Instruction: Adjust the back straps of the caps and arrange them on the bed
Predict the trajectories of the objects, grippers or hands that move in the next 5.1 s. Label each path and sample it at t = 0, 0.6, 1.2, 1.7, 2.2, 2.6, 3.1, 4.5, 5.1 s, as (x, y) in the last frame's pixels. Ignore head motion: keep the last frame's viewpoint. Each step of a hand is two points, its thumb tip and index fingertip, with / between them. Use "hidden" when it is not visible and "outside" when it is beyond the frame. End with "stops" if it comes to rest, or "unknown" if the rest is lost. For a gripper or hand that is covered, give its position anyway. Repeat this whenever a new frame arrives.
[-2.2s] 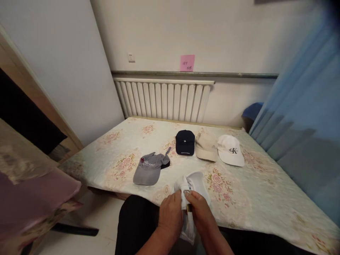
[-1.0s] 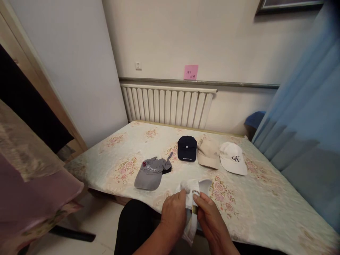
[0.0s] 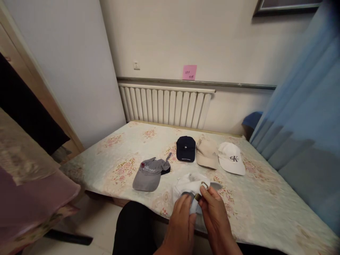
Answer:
white cap with dark polo player logo: (191, 190) (192, 188) (193, 188) (191, 188) (192, 188) (191, 188) (191, 190) (202, 196) (204, 197)
left hand: (192, 216)/(193, 199) (193, 198)/(194, 201) (191, 192)/(190, 197) (190, 196)/(187, 203) (191, 199)/(188, 206) (188, 194)/(184, 201) (187, 201)/(185, 206) (188, 209)/(176, 188) (182, 199)/(180, 184)
right hand: (200, 186)/(199, 184) (198, 188)/(196, 186) (197, 193)/(194, 187) (197, 190)/(194, 191) (197, 191)/(195, 192) (209, 188)/(199, 191) (205, 183)/(201, 175) (213, 187)/(213, 181) (210, 188)/(213, 178)

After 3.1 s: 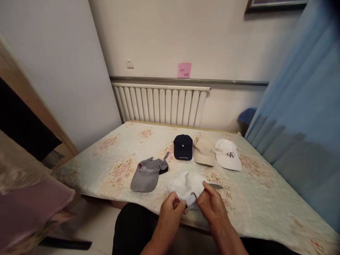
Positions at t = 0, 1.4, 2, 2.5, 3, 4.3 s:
white cap with dark polo player logo: (189, 189) (199, 195) (202, 195) (201, 199) (198, 202) (205, 203)
left hand: (185, 200)/(183, 206) (186, 208)/(174, 187) (181, 199)/(178, 184) (181, 194)/(184, 192) (179, 196)/(180, 197) (178, 194)/(180, 196)
right hand: (202, 181)/(198, 173) (210, 185)/(210, 179) (208, 186)/(210, 176) (206, 184)/(206, 174) unknown

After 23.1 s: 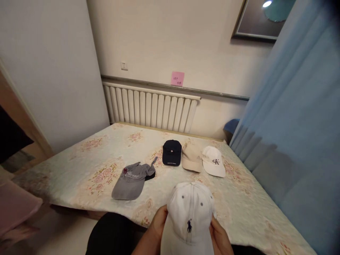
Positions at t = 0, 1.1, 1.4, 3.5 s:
white cap with dark polo player logo: (190, 218) (200, 220) (203, 221) (214, 185)
left hand: (173, 200)/(180, 200) (179, 200)/(191, 197) (177, 194)/(192, 193) (203, 178)/(208, 183)
right hand: (209, 211)/(199, 205) (213, 228)/(213, 212) (217, 228)/(217, 217) unknown

